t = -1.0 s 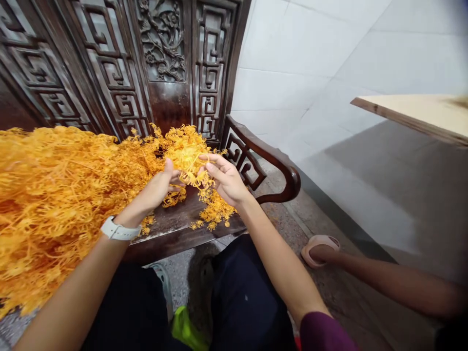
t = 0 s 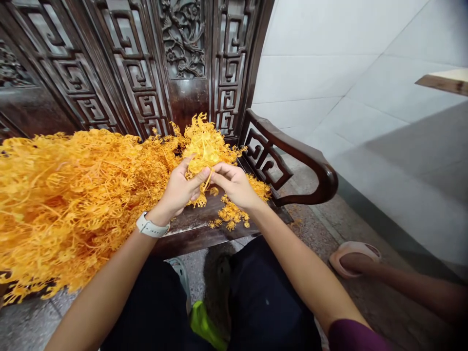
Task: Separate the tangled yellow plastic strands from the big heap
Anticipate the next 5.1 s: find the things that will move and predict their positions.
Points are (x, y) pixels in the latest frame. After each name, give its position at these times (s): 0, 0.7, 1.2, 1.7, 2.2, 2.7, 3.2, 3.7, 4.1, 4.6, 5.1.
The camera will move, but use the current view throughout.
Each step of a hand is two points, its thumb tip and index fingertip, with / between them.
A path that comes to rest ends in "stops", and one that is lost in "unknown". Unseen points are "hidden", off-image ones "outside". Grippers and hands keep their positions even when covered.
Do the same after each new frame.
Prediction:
branched yellow plastic sprig: (203, 162) (220, 158) (225, 157) (242, 161) (239, 163) (217, 165) (202, 175) (194, 210) (183, 223) (187, 224) (189, 219)
left hand: (214, 169)/(201, 157) (223, 188)/(221, 184) (221, 194)/(212, 205) (218, 193)/(212, 204) (211, 197)/(198, 208) (180, 172)/(187, 178) (182, 180)/(184, 172) (219, 187)/(213, 168) (212, 187)/(203, 197) (214, 188)/(208, 195) (208, 184)/(200, 195)
right hand: (207, 175)/(208, 177) (224, 160)/(231, 157) (251, 149)/(245, 148) (256, 153)/(259, 146) (254, 152)/(265, 145) (238, 156)/(244, 155) (222, 163)/(226, 157) (207, 189)/(205, 170) (212, 176)/(216, 175) (212, 191)/(210, 176) (212, 186)/(214, 173)

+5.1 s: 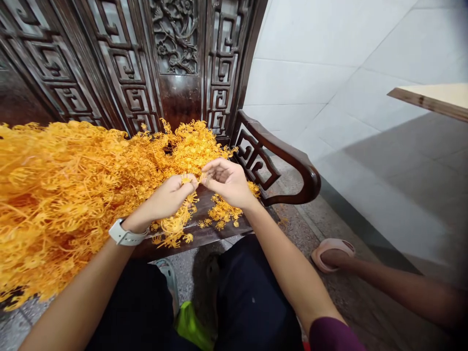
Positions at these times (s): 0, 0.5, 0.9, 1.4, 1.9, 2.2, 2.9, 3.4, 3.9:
branched yellow plastic sprig: (176, 218) (177, 222) (181, 232) (170, 216) (170, 218) (171, 217) (168, 219) (179, 210) (183, 206)
left hand: (197, 182)/(189, 193) (195, 185)/(186, 191) (200, 192)/(187, 201) (191, 183)/(177, 191) (193, 183)/(180, 191) (193, 182)/(179, 189) (191, 182)/(176, 190) (195, 168)/(198, 178) (206, 180)/(201, 187)
right hand: (201, 184)/(204, 172) (202, 181)/(202, 180) (223, 168)/(217, 169) (240, 191)/(235, 186) (232, 187)/(233, 186) (205, 223)/(196, 219) (222, 216)/(218, 216) (199, 192)/(201, 194) (209, 167)/(213, 174)

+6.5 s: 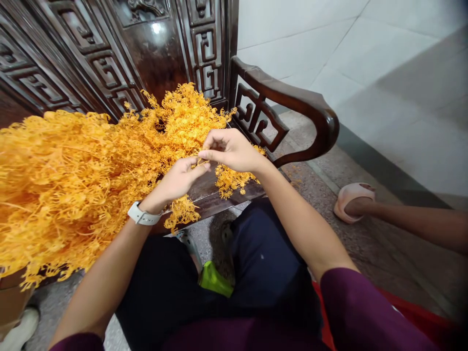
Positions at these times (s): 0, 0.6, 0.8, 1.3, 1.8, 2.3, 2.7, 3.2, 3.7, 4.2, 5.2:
branched yellow plastic sprig: (181, 207) (183, 204) (175, 213) (178, 215) (181, 203) (186, 188) (203, 178) (203, 170) (209, 174) (246, 130) (252, 130)
left hand: (210, 166)/(208, 177) (199, 157)/(196, 169) (198, 158)/(194, 167) (207, 164)/(201, 175) (201, 151)/(201, 166) (160, 128)/(179, 142) (182, 145)/(184, 134) (194, 145)/(181, 141) (187, 139)/(180, 144) (194, 161)/(201, 165) (232, 173)/(224, 180)
right hand: (198, 157)/(208, 156) (198, 140)/(198, 148) (204, 133)/(200, 138) (246, 146)/(249, 147) (233, 132)/(239, 142) (179, 172)/(192, 176) (189, 156)/(199, 158) (189, 145)/(191, 146) (189, 146)/(194, 152) (233, 97)/(244, 116) (244, 99)/(247, 120)

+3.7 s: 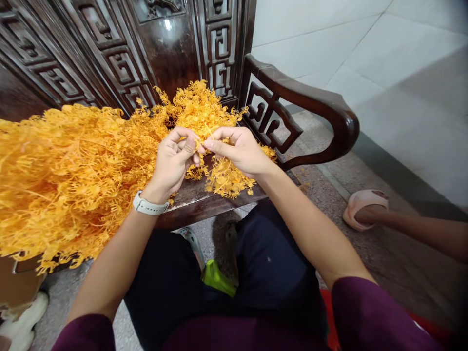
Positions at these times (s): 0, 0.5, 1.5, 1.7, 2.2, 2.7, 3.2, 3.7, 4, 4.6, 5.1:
branched yellow plastic sprig: (222, 172) (262, 129) (269, 128) (264, 139) (238, 156) (197, 173) (210, 176) (215, 184) (225, 193) (194, 172) (192, 162)
left hand: (204, 136)/(194, 140) (214, 158)/(219, 162) (243, 172)/(234, 179) (235, 213)/(236, 206) (218, 193)/(209, 196) (201, 139)/(198, 128) (200, 129)/(198, 139) (203, 134)/(200, 146) (210, 143)/(196, 154) (170, 117)/(173, 117) (179, 122)/(184, 122)
right hand: (206, 142)/(207, 149) (251, 94)/(260, 114) (264, 96)/(264, 118) (249, 108)/(259, 130) (227, 138)/(235, 142) (201, 135)/(199, 129) (204, 137)/(208, 132) (205, 147)/(208, 144) (214, 151)/(212, 149) (249, 129)/(251, 130) (238, 141)/(239, 144)

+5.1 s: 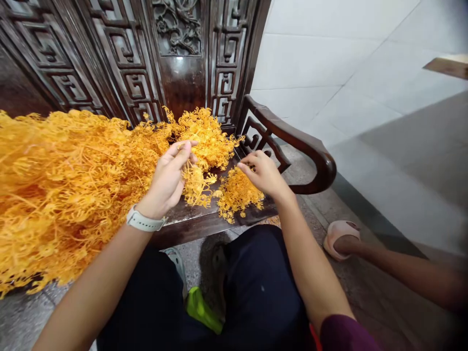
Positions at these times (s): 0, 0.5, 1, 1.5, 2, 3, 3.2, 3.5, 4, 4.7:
branched yellow plastic sprig: (196, 182) (212, 195) (215, 195) (216, 212) (204, 178) (210, 187) (210, 185) (218, 194) (223, 209) (200, 202)
left hand: (190, 144)/(194, 146) (206, 150)/(206, 153) (210, 151)/(209, 159) (216, 157)/(207, 159) (207, 153)/(199, 156) (215, 165)/(201, 162) (217, 166)/(199, 163) (224, 167)/(214, 167) (224, 172)/(204, 190) (203, 152)/(195, 175)
right hand: (237, 166)/(237, 169) (211, 171)/(216, 170) (215, 172)/(213, 177) (234, 161)/(233, 179) (247, 171)/(242, 170) (215, 181)/(217, 170) (212, 182)/(211, 177) (229, 169)/(225, 169) (234, 172)/(230, 172) (252, 156)/(249, 160)

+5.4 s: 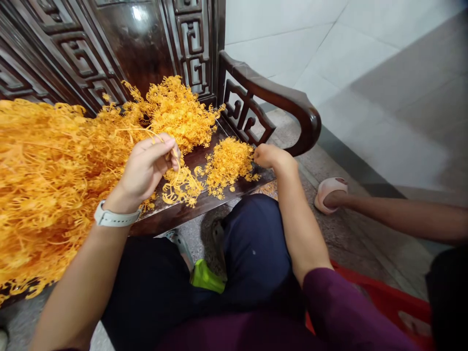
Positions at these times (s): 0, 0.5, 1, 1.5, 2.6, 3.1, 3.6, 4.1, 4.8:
branched yellow plastic sprig: (180, 182) (196, 176) (198, 194) (213, 185) (170, 190) (187, 178) (185, 186) (177, 212) (190, 185)
left hand: (178, 140)/(175, 155) (172, 126)/(176, 139) (188, 146)/(194, 145) (208, 168)/(207, 151) (197, 158)/(193, 163) (193, 149)/(183, 164) (203, 170)/(200, 172) (194, 199)/(190, 202) (191, 178)/(191, 165)
right hand: (259, 161)/(257, 163) (183, 159)/(188, 158) (191, 156)/(192, 156) (191, 153)/(196, 145) (203, 155)/(200, 143) (192, 156)/(198, 162) (194, 154)/(206, 164) (201, 170)/(214, 183) (202, 141)/(201, 152)

